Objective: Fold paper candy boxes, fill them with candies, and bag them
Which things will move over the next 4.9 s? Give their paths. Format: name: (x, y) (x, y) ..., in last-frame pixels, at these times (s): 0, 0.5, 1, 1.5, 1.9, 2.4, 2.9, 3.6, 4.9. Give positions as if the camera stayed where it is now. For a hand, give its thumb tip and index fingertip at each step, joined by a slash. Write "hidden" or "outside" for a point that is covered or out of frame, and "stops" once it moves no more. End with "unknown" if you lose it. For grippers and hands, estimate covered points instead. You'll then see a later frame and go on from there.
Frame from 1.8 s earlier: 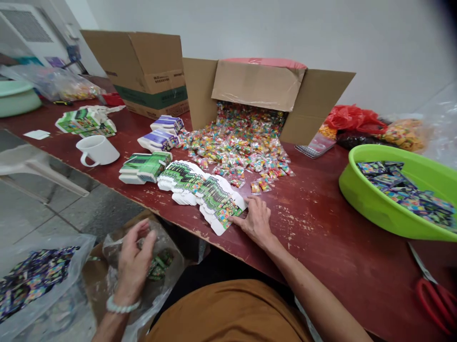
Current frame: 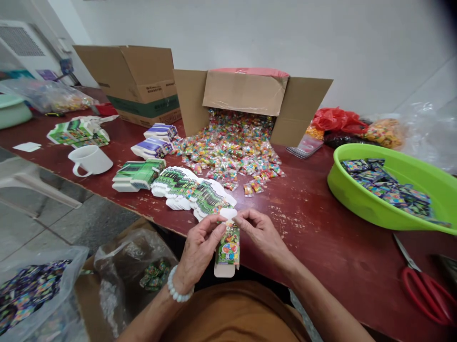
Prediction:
green printed paper candy box: (228, 246) (225, 244) (224, 240) (227, 253) (193, 276) (207, 240) (221, 243) (221, 248) (221, 250)
small clear candy packet: (248, 189) (248, 189) (248, 189) (249, 190) (249, 191) (245, 193) (225, 218) hidden hidden
left hand: (228, 228)/(227, 222) (226, 223)/(230, 222) (220, 215)/(239, 235) (232, 241)/(235, 233) (194, 286)/(194, 273) (215, 244)/(218, 231) (233, 243)/(234, 221) (222, 220)/(234, 224) (215, 217)/(233, 215)
right hand: (236, 219)/(236, 225) (234, 224)/(233, 225) (230, 219)/(231, 222) (241, 198)/(239, 198) (246, 193)/(248, 187) (242, 192)/(243, 194) (230, 214)/(232, 215) (230, 226)/(227, 224) (222, 229)/(223, 231)

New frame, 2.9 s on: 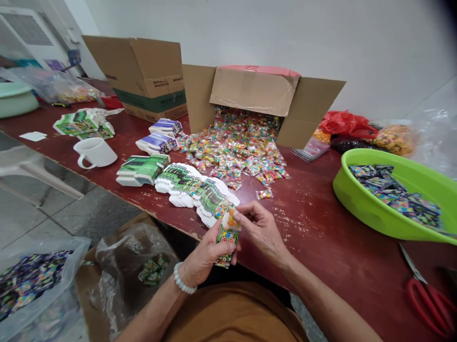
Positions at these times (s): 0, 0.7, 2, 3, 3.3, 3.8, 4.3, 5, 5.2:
green printed paper candy box: (227, 243) (226, 248) (226, 249) (221, 249) (221, 240) (187, 256) hidden hidden hidden
left hand: (238, 244)/(238, 221) (227, 220)/(238, 224) (221, 216)/(237, 214) (223, 218)/(233, 214) (219, 213)/(228, 206) (190, 234)/(189, 224) (162, 237)/(152, 222) (221, 221)/(221, 204) (224, 220)/(223, 205)
right hand: (236, 214)/(238, 215) (235, 226)/(232, 224) (227, 229)/(228, 230) (220, 263)/(221, 227) (221, 266)/(221, 215) (215, 241)/(220, 203) (227, 210)/(238, 198) (232, 206)/(238, 202) (243, 199)/(245, 203)

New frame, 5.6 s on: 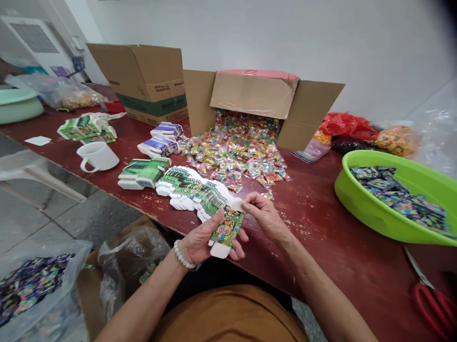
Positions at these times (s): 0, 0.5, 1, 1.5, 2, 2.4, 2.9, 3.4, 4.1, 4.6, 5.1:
green printed paper candy box: (226, 231) (231, 241) (208, 230) (225, 241) (224, 243) (225, 237) (232, 233) (233, 246) (231, 244) (231, 242) (233, 256)
green printed paper candy box: (228, 228) (250, 260) (255, 239) stops
left hand: (224, 209)/(245, 228) (230, 224)/(253, 240) (209, 233)/(226, 228) (237, 254)/(240, 257) (239, 251)/(238, 259) (241, 234)/(242, 237) (237, 233)/(221, 206) (234, 224)/(235, 226) (230, 214)/(246, 229) (229, 215)/(245, 228) (238, 249)/(238, 235)
right hand: (243, 204)/(245, 207) (266, 223)/(265, 224) (244, 210)/(245, 200) (240, 236)/(236, 231) (239, 235)/(241, 236) (238, 225)/(238, 219) (240, 222)/(244, 207) (241, 222)/(242, 222) (239, 225)/(238, 226) (239, 221)/(239, 226) (260, 196)/(256, 191)

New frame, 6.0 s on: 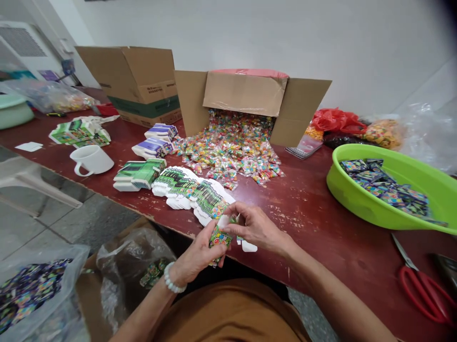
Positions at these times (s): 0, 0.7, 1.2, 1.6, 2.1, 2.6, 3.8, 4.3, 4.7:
green printed paper candy box: (220, 239) (218, 246) (221, 245) (217, 242) (203, 253) hidden hidden hidden hidden
green printed paper candy box: (247, 236) (247, 236) (247, 236) (247, 236) (247, 236) (246, 231) (214, 249) (225, 245) (226, 232)
left hand: (230, 245)/(231, 228) (220, 224)/(232, 227) (218, 213)/(235, 212) (221, 216)/(229, 212) (203, 225)/(212, 221) (157, 246)/(151, 235) (237, 261)/(237, 253) (251, 266)/(244, 267) (246, 237)/(240, 248)
right hand: (224, 228)/(224, 220) (223, 227)/(225, 225) (226, 226)/(226, 230) (225, 227)/(224, 231) (206, 275)/(204, 229) (246, 240)/(248, 213) (232, 245)/(234, 248) (248, 260)/(224, 221) (240, 234)/(235, 209)

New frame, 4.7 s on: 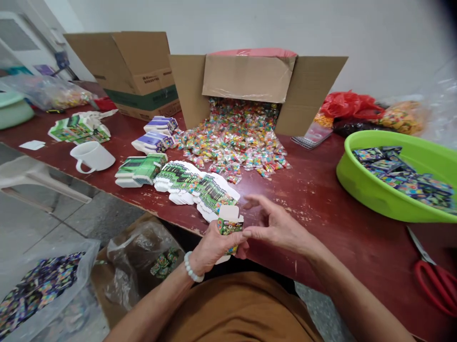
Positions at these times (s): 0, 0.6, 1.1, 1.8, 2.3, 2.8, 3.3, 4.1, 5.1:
green printed paper candy box: (229, 231) (237, 233) (230, 244) (235, 243) (233, 243) (232, 243) (226, 258) (236, 241) (231, 248)
small clear candy packet: hidden hidden hidden hidden hidden hidden (281, 161) (246, 220) hidden
left hand: (251, 233)/(245, 243) (241, 235)/(227, 206) (231, 223)/(232, 218) (227, 212)/(242, 212) (229, 216)/(244, 214) (227, 212)/(237, 211) (224, 258)/(221, 249) (243, 244)/(249, 224) (229, 219)/(245, 236)
right hand: (245, 231)/(239, 203) (242, 216)/(247, 205) (236, 222)/(237, 209) (237, 220)/(238, 222) (235, 219)/(238, 225) (235, 230)/(226, 222) (280, 163)/(279, 156) (245, 217)/(244, 213) (234, 233)/(233, 222)

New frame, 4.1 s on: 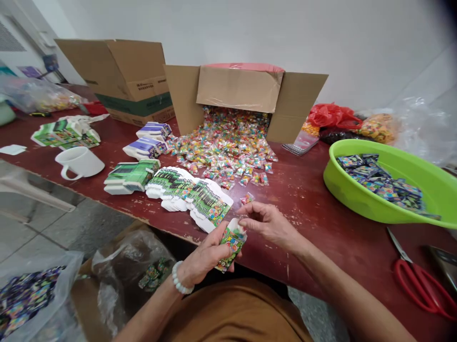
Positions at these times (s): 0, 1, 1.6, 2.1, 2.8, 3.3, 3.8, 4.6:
green printed paper candy box: (229, 247) (224, 251) (224, 250) (224, 252) (217, 261) (211, 263) (209, 261) (208, 251)
left hand: (236, 250)/(242, 229) (222, 225)/(238, 242) (235, 238)/(237, 231) (224, 230)/(236, 233) (216, 235)/(228, 245) (209, 239)/(224, 238) (206, 229)/(223, 224) (206, 225)/(214, 215)
right hand: (238, 223)/(237, 219) (227, 239)/(226, 228) (231, 232)/(231, 230) (228, 230)/(227, 228) (220, 238)/(217, 238) (216, 239)/(214, 241) (216, 246)/(215, 251) (207, 277)/(200, 228)

